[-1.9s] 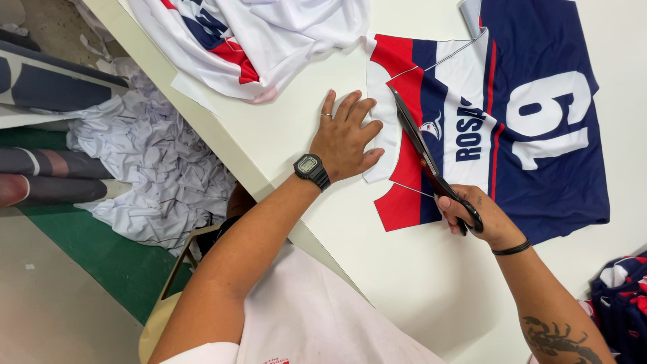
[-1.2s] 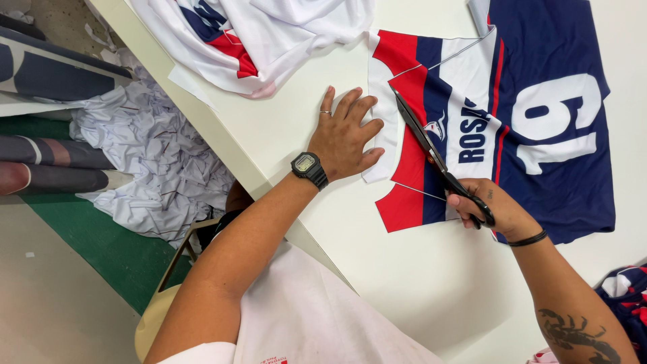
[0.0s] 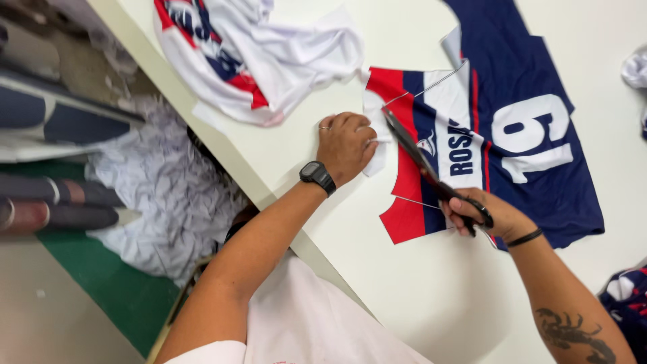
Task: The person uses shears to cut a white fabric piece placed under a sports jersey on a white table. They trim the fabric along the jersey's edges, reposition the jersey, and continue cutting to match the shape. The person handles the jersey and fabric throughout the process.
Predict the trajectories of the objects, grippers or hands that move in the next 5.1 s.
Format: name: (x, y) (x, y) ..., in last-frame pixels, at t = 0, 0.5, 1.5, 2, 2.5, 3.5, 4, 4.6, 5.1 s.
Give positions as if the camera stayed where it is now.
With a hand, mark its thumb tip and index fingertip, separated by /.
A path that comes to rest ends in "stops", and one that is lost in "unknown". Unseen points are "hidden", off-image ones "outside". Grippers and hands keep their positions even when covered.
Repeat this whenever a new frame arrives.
black tailor's shears: (432, 177) (360, 226) (364, 206) (376, 208) (379, 210) (431, 217) (351, 257) (335, 204) (336, 202)
ROSAS 19 jersey back panel: (490, 147) (519, 156) (508, 138) (508, 138) (508, 138) (493, 158) (513, 163) (487, 147) (487, 147)
white fabric offcut strip: (376, 121) (386, 125) (385, 116) (384, 118) (384, 117) (368, 136) (373, 145) (381, 141) (380, 143)
left hand: (374, 142)/(372, 138) (382, 119)/(394, 108) (377, 117)/(386, 106) (377, 113)/(385, 105) (377, 113)/(388, 102) (368, 136)/(398, 120) (369, 141)/(395, 121) (369, 141)/(386, 133) (368, 142)/(382, 135)
right hand: (449, 201)/(450, 217) (351, 258)/(333, 269) (347, 223)/(338, 245) (360, 232)/(357, 251) (364, 231)/(361, 250) (388, 233)/(412, 250) (323, 272)/(311, 271) (311, 214)/(295, 230) (311, 210)/(296, 228)

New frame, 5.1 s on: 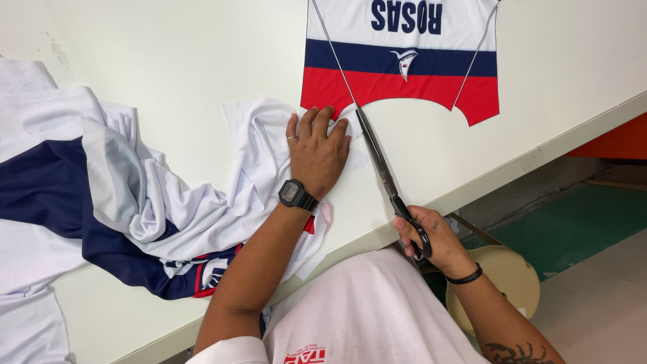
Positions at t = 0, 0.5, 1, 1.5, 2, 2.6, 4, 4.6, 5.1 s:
black tailor's shears: (391, 188) (391, 186) (390, 186) (390, 190) (453, 171) (418, 92) (400, 92) (387, 78) (384, 68)
white fabric offcut strip: (349, 126) (349, 124) (346, 126) (348, 127) (341, 141) (321, 150) (319, 144) stops
left hand: (344, 138)/(343, 122) (344, 138)/(341, 123) (343, 141)/(340, 126) (345, 142)/(342, 126) (349, 160)/(341, 153) (336, 150)/(326, 151) (334, 146)/(329, 148) stops
right hand: (392, 217)/(402, 232) (394, 214)/(401, 229) (394, 213)/(401, 229) (402, 218)/(401, 234) (473, 213)/(485, 206) (465, 86)/(466, 84) (430, 88)/(439, 80) (418, 72)/(431, 56) (416, 56)/(422, 51)

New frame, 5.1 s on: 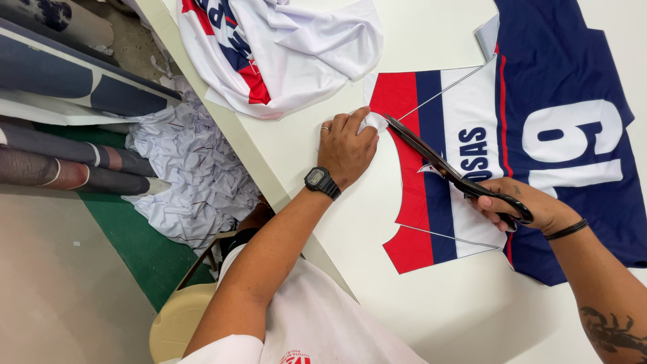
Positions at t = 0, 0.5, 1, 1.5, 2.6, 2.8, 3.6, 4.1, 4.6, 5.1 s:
black tailor's shears: (455, 175) (450, 166) (456, 156) (461, 149) (462, 136) (461, 137) (463, 136) (462, 137) (424, 226) (378, 243)
white fabric offcut strip: (374, 120) (372, 119) (371, 119) (372, 118) (374, 116) (374, 117) (373, 120) (375, 120) (366, 138) (367, 167)
left hand: (374, 138)/(370, 136) (373, 136)/(370, 134) (373, 135)/(370, 133) (374, 135)/(371, 133) (372, 138)/(369, 137) (373, 138)/(369, 139) (372, 141)/(369, 142) (375, 141)/(372, 142) (358, 137)/(353, 135) (378, 149)/(385, 142)
right hand: (476, 197)/(476, 210) (467, 189)/(475, 199) (475, 184)/(486, 185) (478, 176)/(491, 177) (483, 160)/(503, 159) (482, 159)/(500, 158) (484, 157)/(503, 156) (490, 160)/(499, 155) (435, 262)/(443, 279) (362, 271)/(360, 290)

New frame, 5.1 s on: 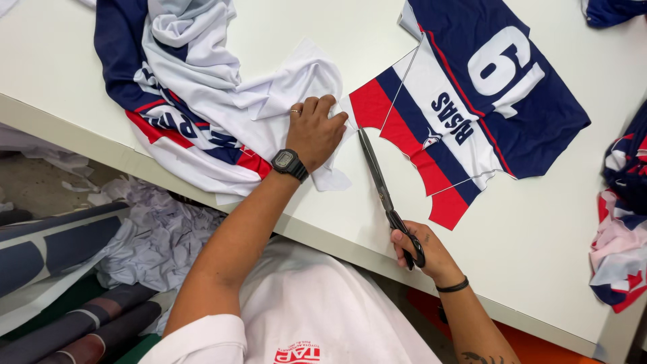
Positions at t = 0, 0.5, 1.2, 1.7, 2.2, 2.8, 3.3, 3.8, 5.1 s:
black tailor's shears: (386, 200) (383, 199) (379, 191) (380, 192) (377, 184) (376, 178) (375, 176) (373, 170) (371, 177)
right hand: (390, 229)/(395, 244) (384, 227)/(390, 243) (383, 219)/(386, 237) (378, 221)/(386, 238) (380, 210)/(380, 227) (378, 203)/(382, 222) (375, 202)/(381, 221) (378, 196)/(382, 218) (381, 201)/(375, 222)

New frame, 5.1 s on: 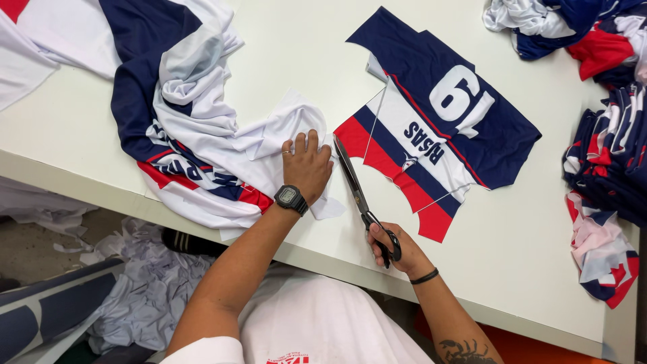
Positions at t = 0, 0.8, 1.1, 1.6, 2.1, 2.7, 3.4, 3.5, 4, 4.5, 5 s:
black tailor's shears: (361, 201) (353, 182) (361, 193) (476, 186) (489, 213) (466, 194) (440, 172) (428, 149) (489, 192) (567, 188) (643, 183)
ROSAS 19 jersey back panel: (441, 125) (441, 125) (441, 125) (441, 125) (439, 102) outside outside stops
NORD PRIME jersey front panel on white fabric: (197, 131) (197, 131) (197, 131) (197, 131) (197, 131) (197, 131) (149, 33) (149, 26) (257, 100) (427, 170) (409, 152)
white fabric offcut strip: (330, 187) (329, 185) (332, 181) (249, 279) hidden hidden hidden hidden hidden hidden hidden
left hand: (330, 163)/(324, 152) (333, 161)/(326, 150) (339, 187)/(322, 166) (261, 269)/(253, 264) (404, 185)/(392, 138) outside (250, 121)/(244, 84) (265, 111)/(262, 102) (385, 227)/(377, 202) (255, 56)/(247, 32) (226, 13)/(225, 4)
right hand: (373, 221)/(371, 242) (357, 201)/(360, 222) (374, 217)/(367, 233) (449, 215)/(469, 221) (464, 239)/(478, 238) (442, 176)/(459, 172) (416, 182)/(433, 182) (406, 187)/(422, 187) (444, 231)/(453, 222) (509, 243)/(522, 246) (569, 176)/(584, 184)

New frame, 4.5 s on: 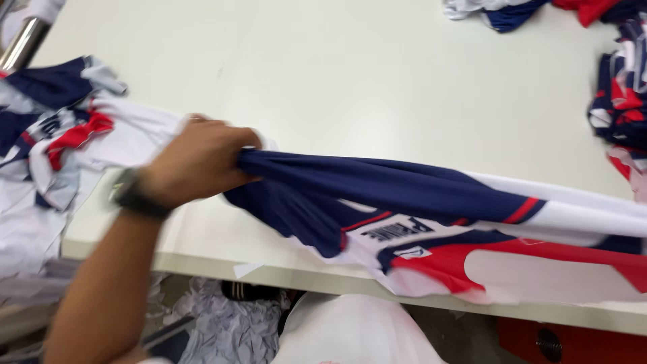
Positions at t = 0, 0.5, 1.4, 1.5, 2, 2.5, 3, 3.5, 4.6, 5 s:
black tailor's shears: (603, 182) outside (439, 180) (421, 186) (460, 213) (505, 204) (449, 290) (447, 311) (470, 289) (463, 298)
NORD PRIME jersey front panel on white fabric: (414, 217) (394, 210) (385, 103) (383, 107) (403, 130) (397, 139) (396, 155) stops
left hand: (256, 177)/(248, 163) (236, 153)/(236, 145) (302, 183)/(294, 159) (287, 178)/(278, 151) (356, 275)/(351, 252) (360, 285)/(345, 257) (365, 296)/(351, 282) (370, 267)/(355, 234) (354, 247)/(332, 216) (340, 247)/(314, 218)
right hand: (573, 257)/(593, 256) (607, 167)/(631, 170) (443, 208)/(463, 197) (427, 215)/(446, 202) (465, 243)/(487, 230) (503, 241)/(528, 227) (452, 326)/(452, 335) (444, 348)/(447, 356) (435, 340)/(434, 316) (440, 335)/(442, 324)

